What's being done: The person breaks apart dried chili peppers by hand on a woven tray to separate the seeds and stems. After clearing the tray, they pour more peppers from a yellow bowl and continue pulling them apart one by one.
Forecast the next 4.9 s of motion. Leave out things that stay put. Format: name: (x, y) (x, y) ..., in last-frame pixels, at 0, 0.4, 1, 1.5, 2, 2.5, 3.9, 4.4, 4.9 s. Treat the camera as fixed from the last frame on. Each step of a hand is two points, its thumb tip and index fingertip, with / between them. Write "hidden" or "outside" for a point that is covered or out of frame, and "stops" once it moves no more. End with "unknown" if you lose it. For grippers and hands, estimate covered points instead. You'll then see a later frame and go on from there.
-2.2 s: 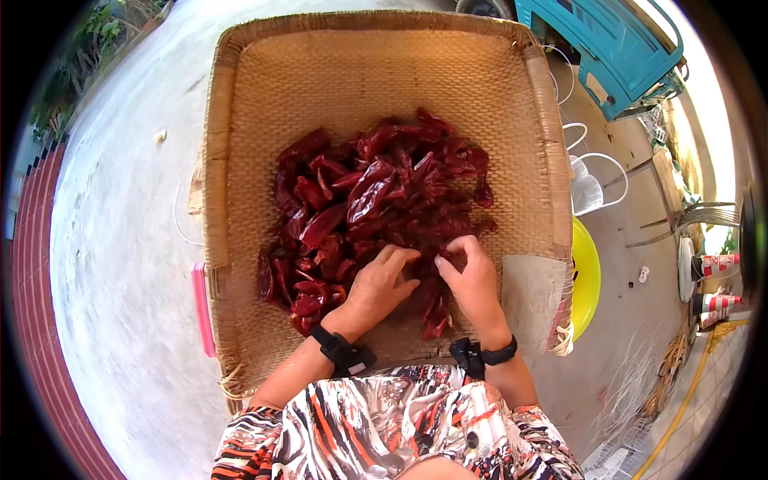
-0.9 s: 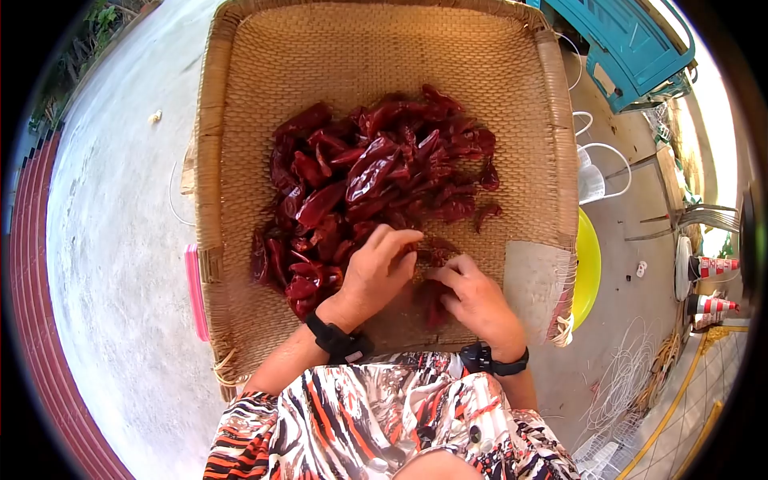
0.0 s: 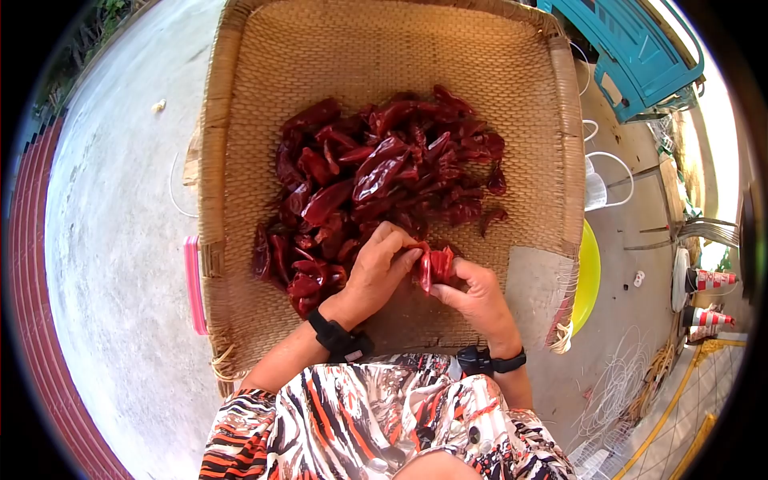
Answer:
torn red chili pepper: (436, 266) (447, 267) (582, 249) hidden hidden hidden hidden hidden hidden
short red chili piece: hidden hidden hidden (476, 248) (436, 273) (599, 249) hidden hidden hidden
large glossy chili pepper: (380, 170) (380, 170) (380, 170) (380, 170) (380, 170) (380, 170) (368, 163) (441, 264) (456, 257)
left hand: (417, 252)/(414, 248) (419, 254)/(416, 248) (419, 260)/(421, 250) (419, 259)/(430, 252) (432, 277)/(431, 270) (431, 274)/(435, 260) (372, 230)/(372, 198) (429, 266)/(424, 227) (429, 272)/(423, 252)
right hand: (430, 287)/(433, 274) (439, 284)/(439, 271) (568, 245)/(579, 230) (472, 261)/(479, 252) (438, 290)/(441, 282) (598, 263)/(607, 257) (577, 261)/(560, 245) (444, 275)/(446, 256) (453, 267)/(442, 254)

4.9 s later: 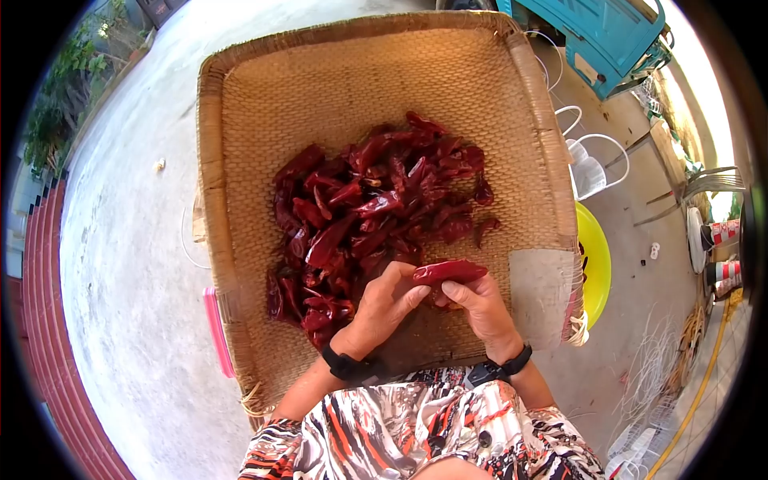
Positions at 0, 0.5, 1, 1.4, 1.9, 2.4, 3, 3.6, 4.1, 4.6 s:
long red chili pepper: (329, 241) (329, 241) (346, 237) (362, 261) (411, 247) (445, 265) hidden hidden hidden hidden
shiny tapered chili pepper: (379, 204) (379, 204) (379, 204) (379, 204) (379, 204) (379, 204) (393, 211) (427, 280) (530, 233) hidden
left hand: (427, 290)/(418, 273) (431, 296)/(431, 289) (343, 260)/(337, 231) (367, 263)/(355, 232) (394, 267)/(388, 243) (421, 288)/(419, 258) (400, 255)/(393, 223) (414, 275)/(412, 262) (407, 295)/(398, 275) (400, 322)/(402, 298)
right hand: (446, 282)/(434, 273) (463, 276)/(455, 269) (598, 260)/(591, 245) (479, 267)/(470, 262) (450, 275)/(445, 248) (479, 256)/(468, 255) (535, 254)/(521, 243) (428, 301)/(422, 273) (518, 252)/(511, 236) (483, 290)/(485, 270)

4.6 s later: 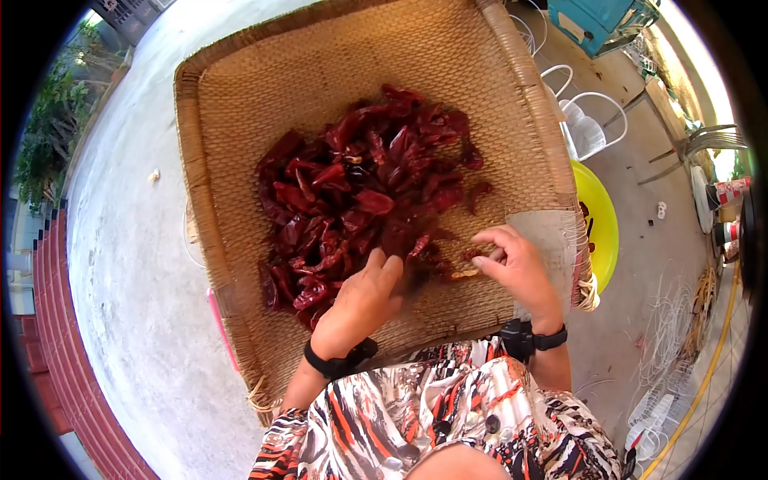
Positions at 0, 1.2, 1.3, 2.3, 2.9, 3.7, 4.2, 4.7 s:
thin shriveled chili pepper: (419, 247) (551, 192) (596, 194) hidden hidden hidden hidden hidden
small red chili piece: hidden (405, 251) (412, 247) (563, 195) hidden hidden hidden hidden
slender red chili pepper: hidden hidden hidden (413, 244) (424, 247) (603, 211) hidden hidden
small dark chili piece: hidden hidden hidden hidden hidden (422, 248) (430, 260) (538, 202)
left hand: (397, 300)/(396, 274) (403, 251)/(410, 241) (401, 247)/(410, 240) (399, 253)/(408, 228) (406, 257)/(403, 242) (407, 262)/(407, 229) (419, 270)/(417, 252) (419, 274)/(417, 248)
right hand: (481, 259)/(480, 237) (582, 204)/(577, 198) (617, 211)/(618, 204) (569, 202)/(572, 198) (458, 251)/(457, 231) (603, 216)/(592, 204) (445, 255)/(441, 251) (553, 207)/(543, 203)

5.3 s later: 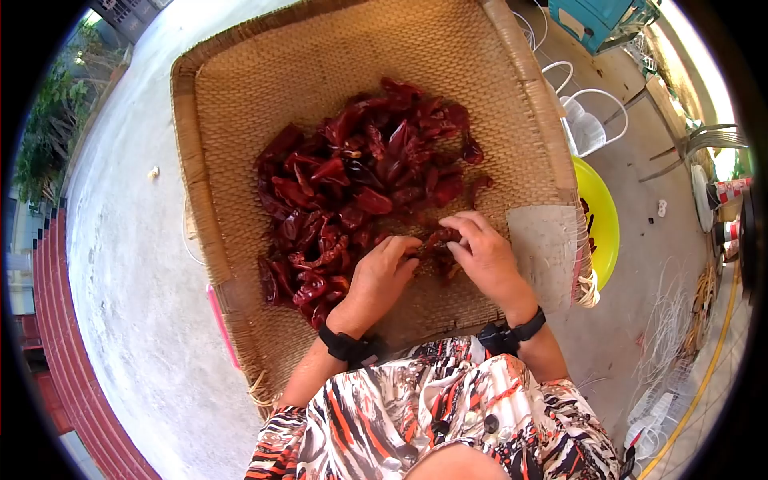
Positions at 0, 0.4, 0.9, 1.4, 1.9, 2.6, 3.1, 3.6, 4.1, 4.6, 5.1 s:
wrinkled red chili pepper: (440, 238) (436, 237) (521, 190) hidden hidden hidden hidden hidden hidden hidden hidden
narrow dark chili pepper: hidden hidden (442, 233) (442, 233) (439, 242) (430, 243) (567, 210) hidden hidden hidden hidden
yellowish chili scrap: (454, 268) (454, 268) (454, 268) (454, 268) (454, 268) (454, 268) (454, 268) (444, 272) (502, 221) hidden hidden
left hand: (413, 264)/(417, 241) (415, 260)/(414, 236) (412, 257)/(412, 236) (418, 266)/(422, 247) (416, 266)/(414, 234) (411, 267)/(410, 233) (411, 258)/(412, 240) (410, 257)/(407, 228) (407, 253)/(404, 226) (415, 260)/(411, 235) (359, 232)/(348, 199)
right hand: (454, 245)/(450, 225) (460, 237)/(459, 227) (533, 209)/(543, 191) (459, 236)/(471, 220) (435, 243)/(443, 231) (430, 248)/(436, 234) (572, 205)/(576, 198) (453, 283)/(438, 258) (495, 220)/(500, 213) (468, 237)/(470, 219) (571, 199)/(574, 196)

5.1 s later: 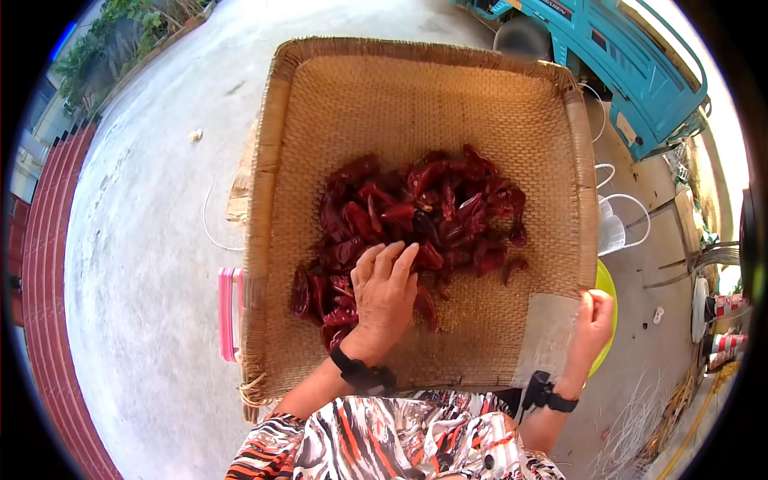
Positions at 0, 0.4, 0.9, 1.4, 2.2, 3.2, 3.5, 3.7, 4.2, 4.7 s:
broad red chili pepper: (428, 256) (427, 252) (463, 290) (477, 287) hidden hidden hidden hidden hidden hidden
left hand: (410, 277)/(415, 247) (420, 279)/(415, 262) (441, 298)/(440, 287) (430, 291)/(431, 278) (405, 269)/(405, 261) (438, 290)/(436, 281) (433, 284)/(427, 277) (433, 290)/(429, 273) (430, 288)/(438, 258) (428, 282)/(430, 268)
right hand: (588, 296)/(591, 294) (498, 300)/(511, 271) (465, 294)/(470, 274) (485, 299)/(496, 279) (467, 288)/(469, 265) (443, 292)/(449, 266) (427, 301)/(436, 269) (485, 279)/(497, 253) (599, 305)/(619, 292) (482, 266)/(488, 245)

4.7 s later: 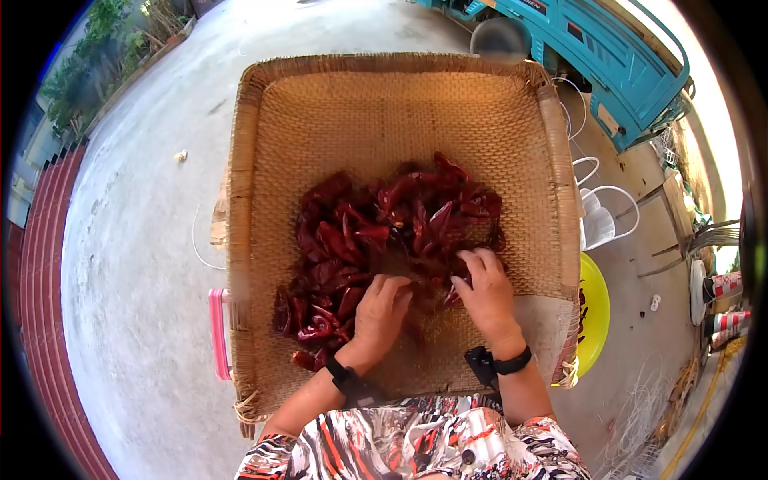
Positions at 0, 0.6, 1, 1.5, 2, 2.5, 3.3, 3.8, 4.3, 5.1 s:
crinkled red chili pepper: (455, 292) (465, 305) (458, 308) (433, 314) (558, 288) hidden hidden hidden hidden hidden
curved dark chili pepper: hidden (491, 275) (491, 275) (491, 275) (491, 275) (491, 275) (453, 301) (487, 299) hidden hidden
glossy red chili piece: hidden hidden hidden hidden (426, 291) (423, 291) (423, 300) (424, 306) (423, 297) (428, 312)
left hand: (406, 294)/(406, 280) (385, 292)/(371, 269) (405, 297)/(399, 275) (399, 294)/(400, 281) (411, 301)/(413, 294) (411, 297)/(413, 293) (423, 307)/(423, 292) (412, 298)/(423, 298) (413, 301)/(415, 287) (429, 320)/(432, 301)
right hand: (459, 275)/(464, 253) (460, 307)/(465, 291) (455, 311)/(458, 298) (431, 319)/(433, 308) (556, 296)/(559, 291) (593, 300)/(598, 289) (456, 308)/(454, 292) (487, 298)/(486, 288) (590, 301)/(592, 292) (434, 293)/(421, 285)

